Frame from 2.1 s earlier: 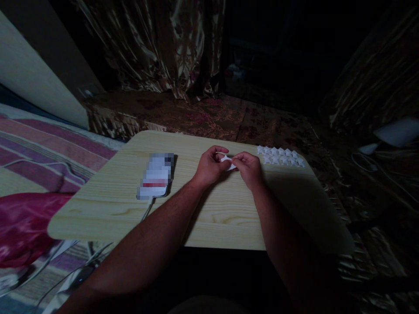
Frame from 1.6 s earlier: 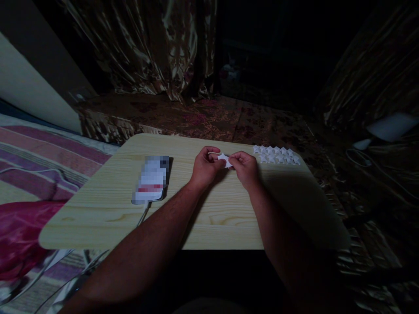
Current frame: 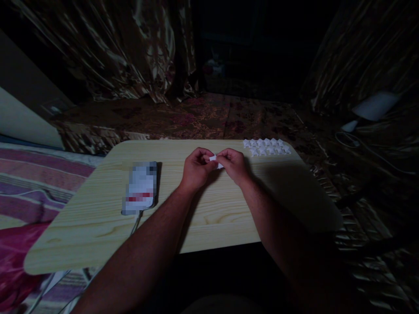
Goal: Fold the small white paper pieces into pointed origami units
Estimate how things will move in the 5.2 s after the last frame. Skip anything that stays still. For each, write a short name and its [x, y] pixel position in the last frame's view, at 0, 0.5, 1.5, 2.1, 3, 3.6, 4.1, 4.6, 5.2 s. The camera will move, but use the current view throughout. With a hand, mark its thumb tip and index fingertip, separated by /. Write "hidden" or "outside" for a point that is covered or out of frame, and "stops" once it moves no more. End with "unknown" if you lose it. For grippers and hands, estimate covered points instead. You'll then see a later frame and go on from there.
left hand: [219, 163]/[213, 157] [220, 164]/[214, 158] [213, 160]/[207, 152] [215, 162]/[208, 152] [212, 160]/[205, 150] [215, 162]/[213, 158] [211, 160]/[212, 157] [211, 160]/[211, 158] [214, 159]/[210, 154]

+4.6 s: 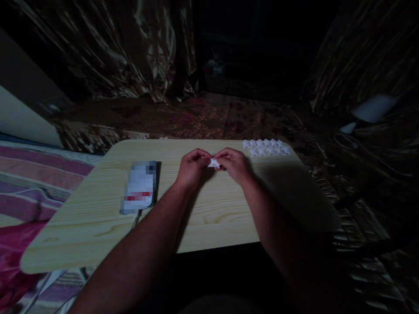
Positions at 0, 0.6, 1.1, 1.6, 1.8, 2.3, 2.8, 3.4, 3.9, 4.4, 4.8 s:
left hand: [211, 160]/[210, 158] [213, 159]/[209, 154] [213, 160]/[210, 156] [214, 160]/[209, 155] [214, 161]/[209, 154] [215, 161]/[208, 153] [215, 160]/[209, 154] [216, 162]/[210, 154] [216, 162]/[211, 156] [217, 162]/[211, 156] [219, 164]/[213, 156]

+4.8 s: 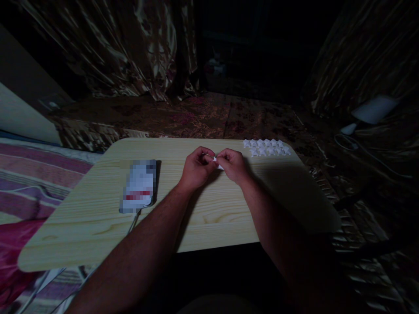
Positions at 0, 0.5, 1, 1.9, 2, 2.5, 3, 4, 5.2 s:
small white folded paper piece: [217, 162] [217, 161] [216, 160] [212, 154] [212, 154] [211, 153] [212, 154] [215, 160] [216, 163]
left hand: [219, 163]/[214, 156] [217, 162]/[213, 154] [210, 157]/[210, 150] [212, 157]/[208, 151] [212, 157]/[208, 151] [210, 157]/[207, 151] [210, 157]/[207, 151] [214, 159]/[214, 154] [214, 161]/[214, 156]

